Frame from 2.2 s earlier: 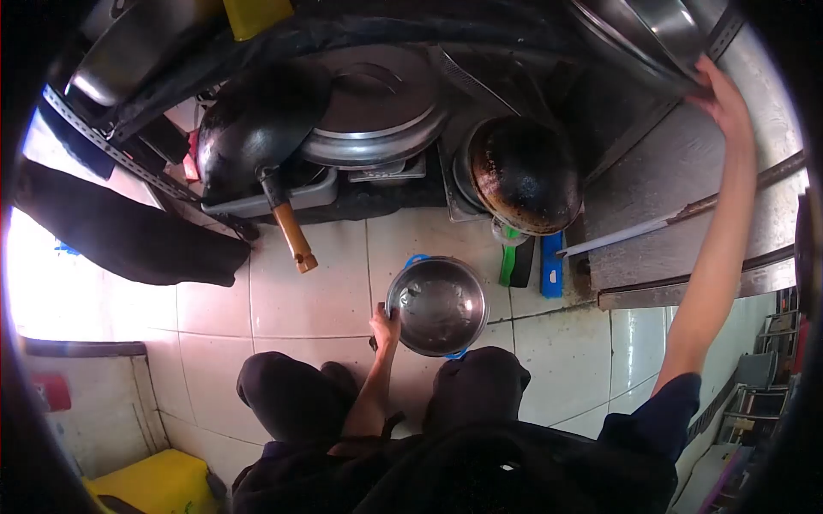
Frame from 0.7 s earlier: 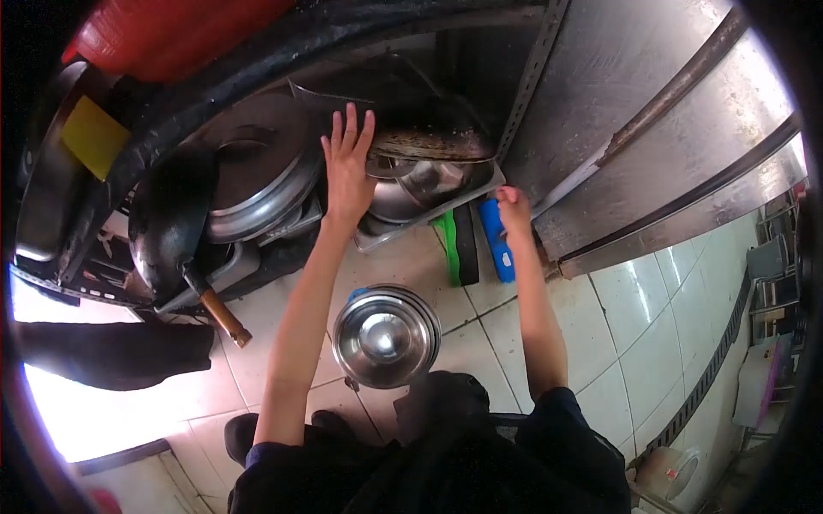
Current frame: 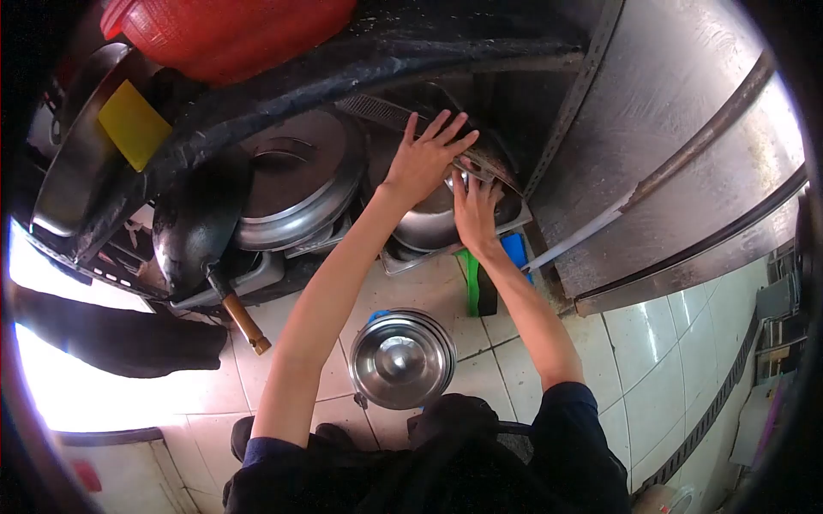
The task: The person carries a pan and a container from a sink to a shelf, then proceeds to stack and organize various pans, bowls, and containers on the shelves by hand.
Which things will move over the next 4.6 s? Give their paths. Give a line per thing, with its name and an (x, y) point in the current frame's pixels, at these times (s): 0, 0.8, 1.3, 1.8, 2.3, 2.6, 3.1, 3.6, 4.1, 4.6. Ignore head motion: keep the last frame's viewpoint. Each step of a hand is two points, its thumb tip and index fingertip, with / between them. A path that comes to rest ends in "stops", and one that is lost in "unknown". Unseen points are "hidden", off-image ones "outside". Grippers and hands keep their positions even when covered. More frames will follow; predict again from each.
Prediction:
steel bowl with blue rim and handles: (401, 347) (401, 347) (401, 347) (401, 347) (401, 347) (403, 356) (430, 366) (553, 104) outside outside
nested steel mixing bowls: (401, 360) (401, 360) (388, 361) (339, 351) (395, 366) (401, 365) (429, 371) outside outside hidden
wide steel mixing bowl: (431, 218) (472, 339) (488, 347) (402, 377) (405, 363) (405, 368) (427, 384) (564, 61) outside hidden
scorched brown wok: (478, 157) (472, 176) (472, 176) (472, 176) (472, 176) (472, 176) (472, 176) (472, 176) (472, 176) hidden
left hand: (453, 165)/(477, 134) (391, 247)/(378, 205) (350, 349)/(344, 352) (296, 355)/(287, 351) (363, 365)/(343, 354) (369, 357)/(363, 346) (386, 380)/(376, 371) outside outside (202, 47)/(203, 40)
right hand: (461, 193)/(463, 169) (535, 329)/(532, 303) (542, 340)/(549, 314) (432, 340)/(432, 325) (453, 360)/(449, 357) (436, 385)/(450, 371) (485, 382)/(493, 355) outside/(642, 4) outside outside

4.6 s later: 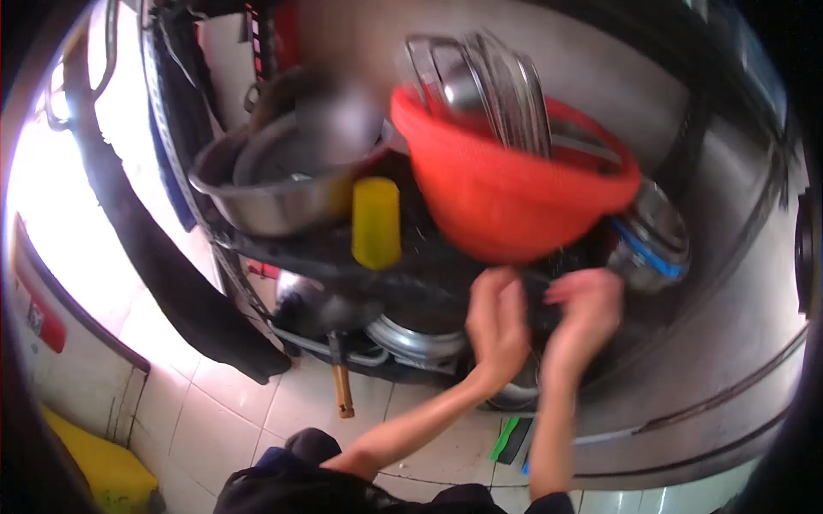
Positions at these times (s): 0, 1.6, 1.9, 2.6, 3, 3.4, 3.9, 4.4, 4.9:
rectangular steel lid: hidden (194, 51) (194, 51) (290, 201) (307, 154) (324, 172) (330, 150) (344, 106) (502, 91)
nested two-handled aluminium woks: (302, 135) (302, 135) (302, 135) (302, 135) (306, 197) (273, 206) (280, 213) (287, 220) (289, 182)

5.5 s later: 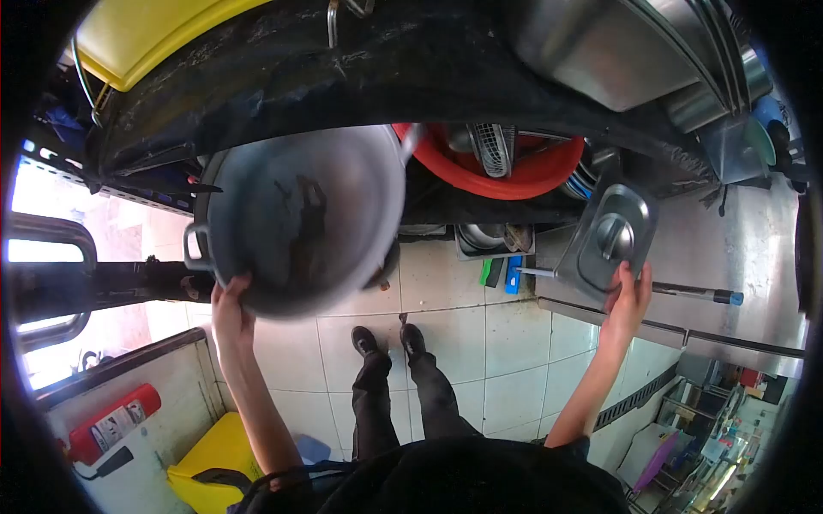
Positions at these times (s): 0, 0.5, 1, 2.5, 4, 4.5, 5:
rectangular steel lid: (611, 238) (618, 197) hidden hidden hidden hidden hidden
nested two-handled aluminium woks: (304, 218) (345, 389) (332, 352) (483, 258) (469, 244) stops
black wok with wooden handle: (364, 251) (364, 251) (364, 251) (364, 251) (364, 251) (354, 228) (359, 217)
left hand: (241, 277)/(239, 265) (306, 433)/(300, 421) (309, 385)/(306, 378) (446, 259)/(452, 262) (359, 269)/(354, 267) (352, 267)/(355, 263) (362, 259)/(363, 257)
right hand: (625, 260)/(632, 252) (631, 214)/(643, 215) (523, 222)/(530, 214) (519, 287)/(514, 277) (402, 261)/(402, 255) (387, 270)/(390, 267) (391, 264)/(396, 260)

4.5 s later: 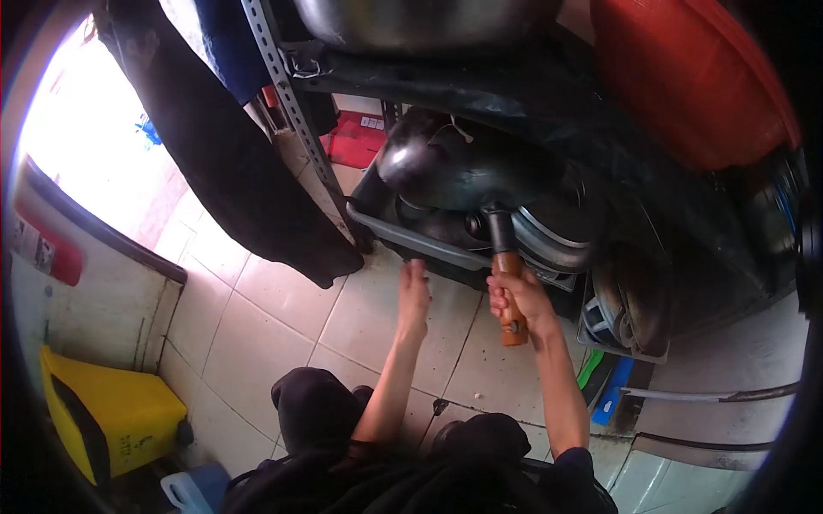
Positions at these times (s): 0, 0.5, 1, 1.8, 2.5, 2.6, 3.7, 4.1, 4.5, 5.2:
black wok with wooden handle: (463, 163) (473, 169) (441, 148) (439, 136) (453, 147) (454, 152) (454, 152) (442, 148) (430, 142) (482, 162)
blackened two-handled wok: hidden hidden hidden (418, 190) (636, 327) (641, 336) (643, 301) stops
large round metal lids: (559, 225) (559, 225) (559, 225) (559, 225) (559, 225) (559, 225) (559, 225) (556, 198) (538, 179) (501, 196)
left hand: (416, 260)/(423, 264) (439, 258)/(440, 261) (456, 292)/(439, 245) (403, 132)/(394, 113) (405, 144)/(399, 118) (409, 153)/(401, 126) (408, 126)/(397, 105) (401, 123)/(392, 101) (399, 123)/(390, 102) (451, 237)/(446, 223)
right hand: (489, 280)/(496, 279) (493, 283)/(502, 281) (439, 179)/(426, 209) (438, 214)/(437, 214) (677, 382)/(676, 363) (679, 388)/(673, 370) (615, 282)/(593, 293) (574, 245)/(565, 249) (549, 205)/(554, 211) (517, 202)/(521, 219)

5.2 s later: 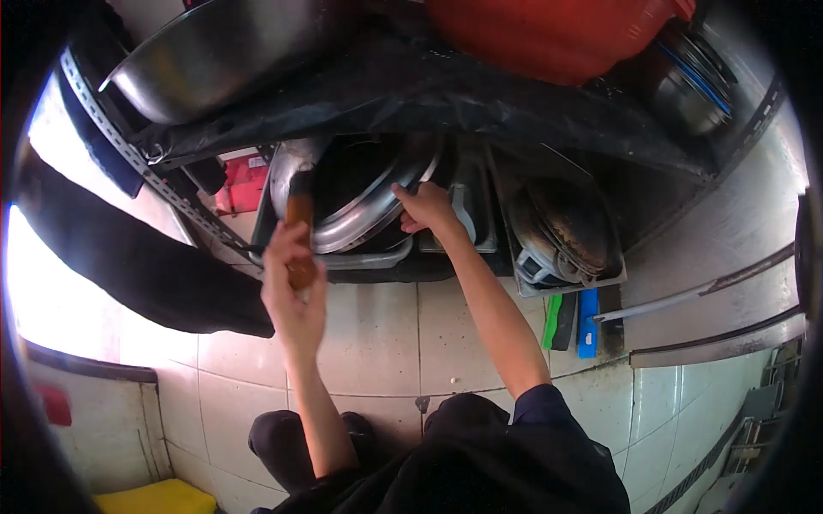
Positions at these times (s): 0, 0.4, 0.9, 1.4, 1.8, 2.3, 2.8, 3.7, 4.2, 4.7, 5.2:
black wok with wooden handle: (328, 173) (365, 192) (398, 218) stops
large round metal lids: (373, 193) (417, 195) (417, 195) hidden hidden hidden hidden hidden hidden hidden hidden
large steel basin: (225, 58) (225, 58) (225, 58) outside (209, 9) outside stops
red plastic basket of utensils: (556, 36) (556, 36) (556, 36) (556, 36) (568, 9) hidden hidden hidden hidden outside hidden
left hand: (317, 262)/(303, 252) (434, 338)/(429, 314) (256, 337)/(248, 324) (161, 24)/(155, 73) (165, 48)/(169, 75) (196, 274)/(251, 365) unknown
right hand: (393, 191)/(407, 205) (480, 218)/(487, 225) (387, 307)/(410, 315) unknown

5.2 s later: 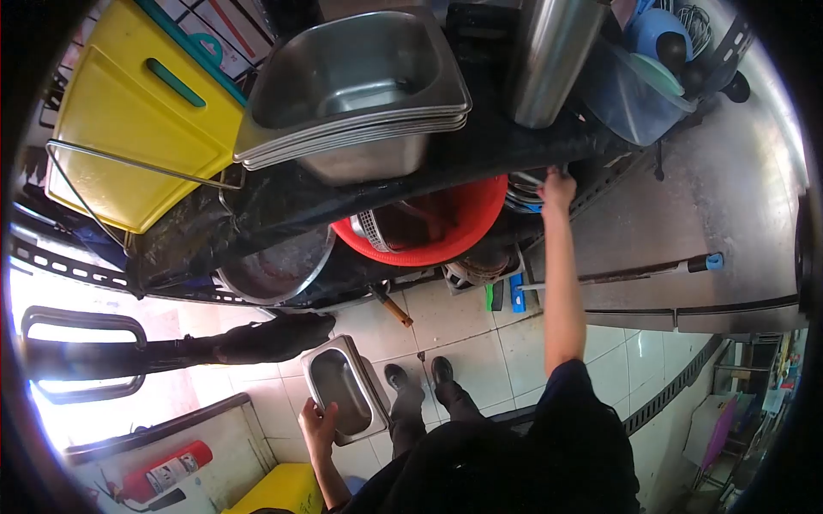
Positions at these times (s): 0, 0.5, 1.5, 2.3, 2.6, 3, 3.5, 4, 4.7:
rectangular steel lid: (530, 181) (544, 183) hidden (561, 178) stops
large steel basin: (275, 263) (275, 263) (275, 263) (269, 278) (268, 285) (256, 296) (278, 388) (287, 397) (401, 292)
red plastic basket of utensils: (419, 221) (419, 221) (419, 221) (419, 221) (422, 231) (431, 228) (347, 260) (273, 281) (265, 274)
stack of narrow steel food pans: (345, 391) (347, 392) outside (344, 53) stops
right hand: (551, 165)/(548, 172) (560, 167)/(565, 180) outside (465, 238)/(475, 240) (468, 222)/(474, 218) (481, 227)/(483, 220) (403, 243)/(414, 218) (308, 260)/(324, 240) (578, 380)/(571, 371)

